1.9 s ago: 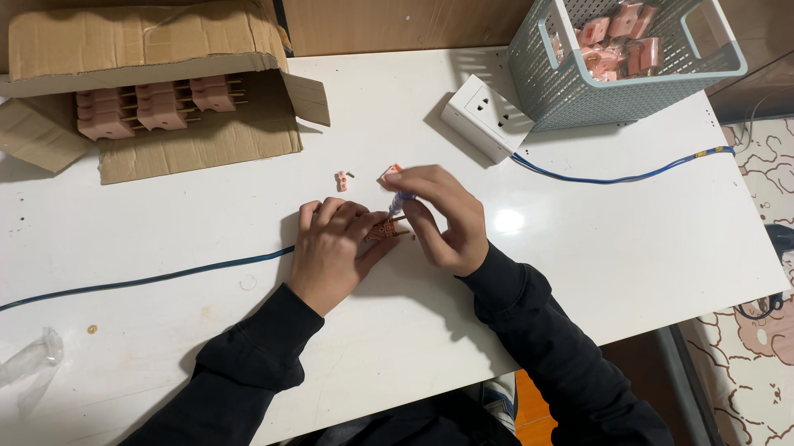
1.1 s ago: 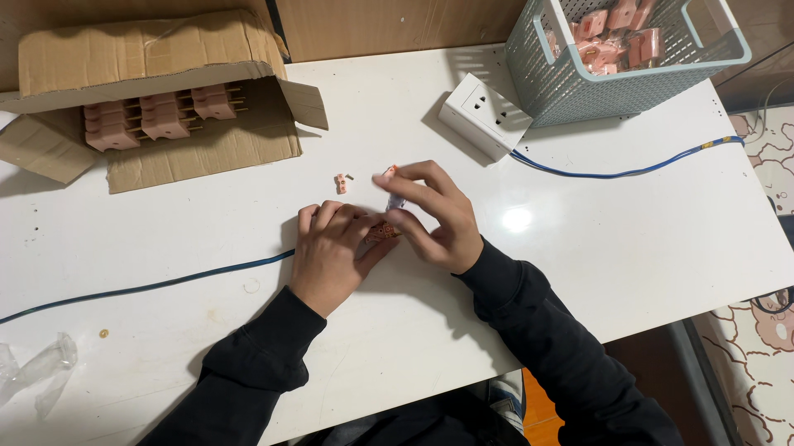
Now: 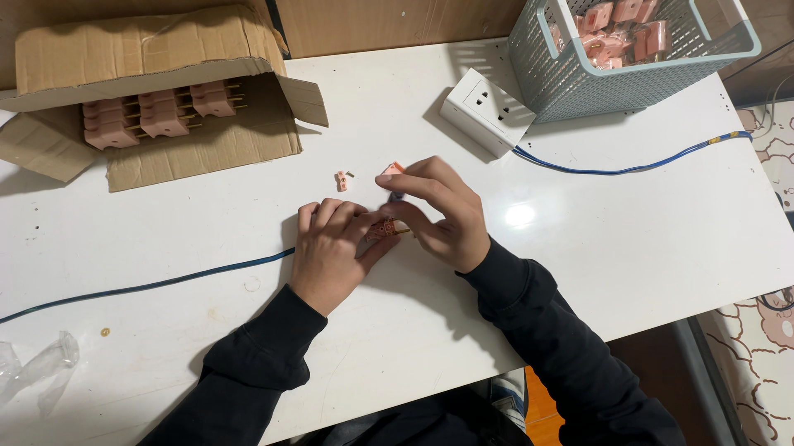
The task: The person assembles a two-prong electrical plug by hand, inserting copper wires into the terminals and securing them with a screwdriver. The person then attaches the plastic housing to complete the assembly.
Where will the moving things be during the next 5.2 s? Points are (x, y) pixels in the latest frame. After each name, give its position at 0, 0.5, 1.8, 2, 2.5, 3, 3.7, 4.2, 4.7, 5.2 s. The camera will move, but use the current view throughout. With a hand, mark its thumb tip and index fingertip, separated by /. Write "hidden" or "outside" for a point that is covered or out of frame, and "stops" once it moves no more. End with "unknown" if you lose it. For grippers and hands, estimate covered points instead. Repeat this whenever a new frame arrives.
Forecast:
clear-handled tester screwdriver: (396, 198) (397, 203) (414, 189) (448, 141) (435, 152) stops
left hand: (398, 239)/(381, 218) (397, 241)/(380, 219) (398, 245)/(379, 218) (399, 251)/(380, 204) (383, 244)/(378, 236) (379, 232)/(374, 235) (377, 229)/(372, 232) (369, 224)/(370, 221) (378, 228)/(370, 214) (373, 225)/(371, 220)
right hand: (386, 202)/(379, 177) (395, 207)/(376, 181) (414, 186)/(421, 162) (454, 147)/(466, 146) (415, 204)/(419, 191) (399, 235)/(408, 223) (395, 231)/(403, 226) (395, 229)/(394, 224) (392, 225)/(383, 220) (385, 226)/(382, 219)

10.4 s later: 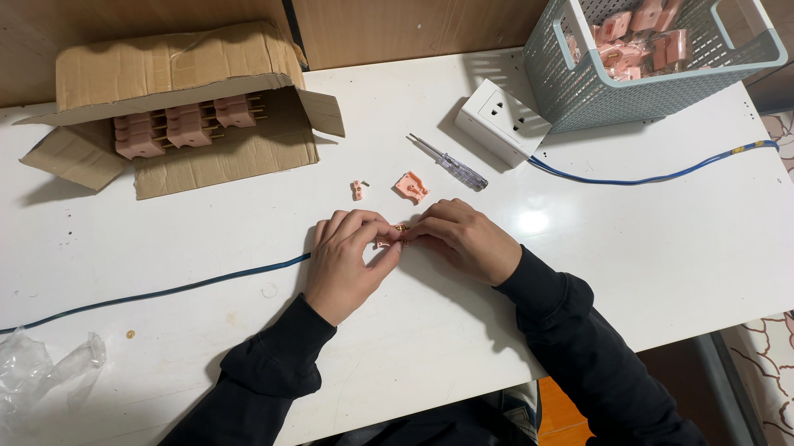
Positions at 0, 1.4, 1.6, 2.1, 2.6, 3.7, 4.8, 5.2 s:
left hand: (398, 246)/(392, 243) (398, 251)/(395, 232) (397, 252)/(396, 232) (403, 245)/(404, 250) (393, 257)/(395, 225) stops
right hand: (412, 239)/(409, 238) (430, 246)/(429, 239) (427, 243)/(431, 239) (413, 249)/(414, 239) (412, 238)/(415, 232) (405, 243)/(405, 237) (407, 244)/(404, 238) (400, 251)/(407, 235)

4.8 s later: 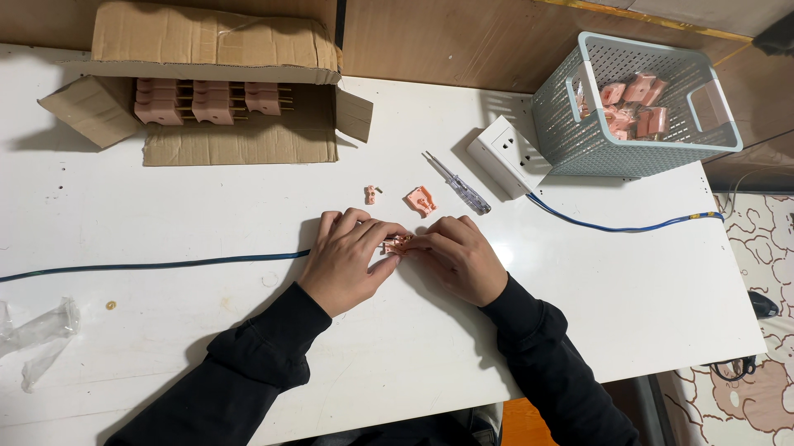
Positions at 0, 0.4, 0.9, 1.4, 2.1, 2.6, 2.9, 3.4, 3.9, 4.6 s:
clear-handled tester screwdriver: (457, 183) (457, 183) (457, 183) (459, 186) (492, 197) (455, 222) (452, 222) (447, 224) (435, 232) (437, 232)
dark blue cable with stripped ends: (176, 263) (178, 263) (184, 262) (187, 263) (187, 263) (197, 261) stops
left hand: (395, 257)/(403, 234) (397, 257)/(401, 233) (396, 258)/(401, 236) (407, 263)/(404, 241) (411, 257)/(399, 247) stops
right hand: (414, 253)/(412, 247) (407, 259)/(415, 245) (408, 257)/(416, 243) (476, 200)/(483, 193) (515, 181)/(500, 163) (453, 222)/(457, 199) (448, 222)/(452, 202) (450, 225)/(443, 195) (429, 243)/(425, 213) (440, 232)/(430, 211)

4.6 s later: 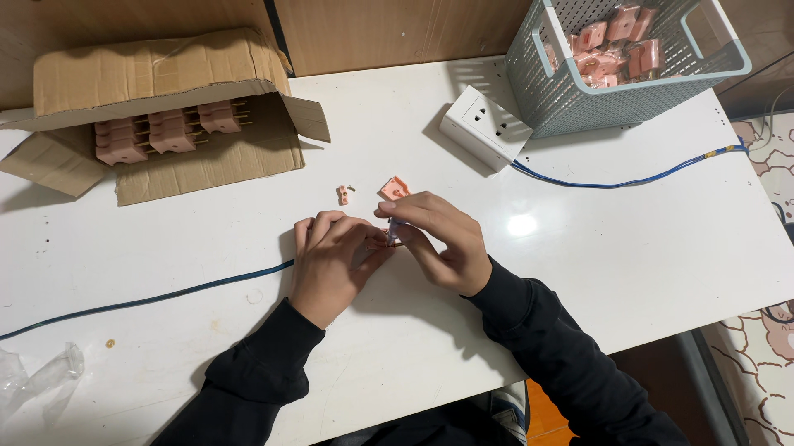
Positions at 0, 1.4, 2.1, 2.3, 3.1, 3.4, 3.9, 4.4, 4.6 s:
clear-handled tester screwdriver: (395, 227) (399, 228) (395, 228) (397, 229) (397, 229) (407, 222) (403, 225) (443, 184) (454, 173)
left hand: (393, 250)/(378, 244) (389, 253)/(376, 235) (390, 253)/(377, 233) (389, 252)/(375, 233) (392, 253)/(376, 232) (390, 252)/(376, 232) (391, 252)/(375, 231) (394, 256)/(370, 214) (351, 211)/(341, 179)
right hand: (397, 227)/(380, 207) (405, 234)/(384, 202) (396, 234)/(385, 209) (409, 228)/(386, 211) (396, 240)/(387, 212) (396, 229)/(395, 203) (395, 232)/(388, 212) (458, 172)/(470, 138) (473, 155)/(485, 126)

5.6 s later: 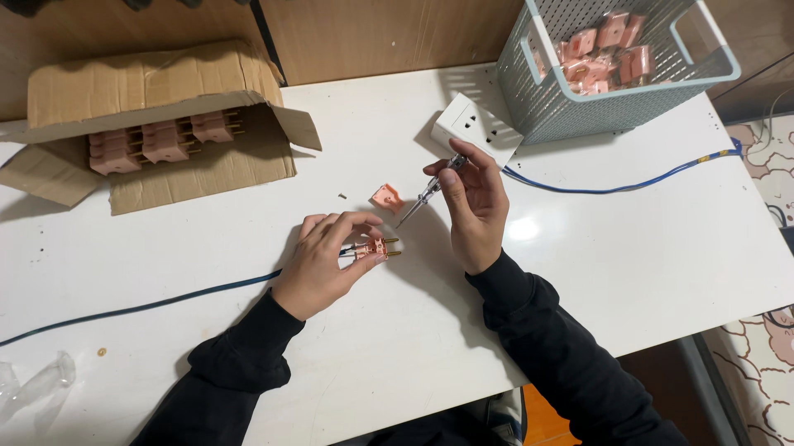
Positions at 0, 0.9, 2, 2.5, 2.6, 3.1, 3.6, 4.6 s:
clear-handled tester screwdriver: (431, 190) (411, 214) (399, 224) (400, 223) (398, 226) (394, 230) (383, 235) (380, 230)
left hand: (383, 257)/(378, 225) (382, 261)/(364, 236) (379, 262)/(371, 230) stops
right hand: (447, 173)/(455, 140) (412, 214)/(415, 180) (395, 233)/(397, 201) (395, 232)/(398, 202) (394, 237)/(395, 207) (389, 236)/(387, 217) (393, 237)/(369, 216) (374, 237)/(366, 221)

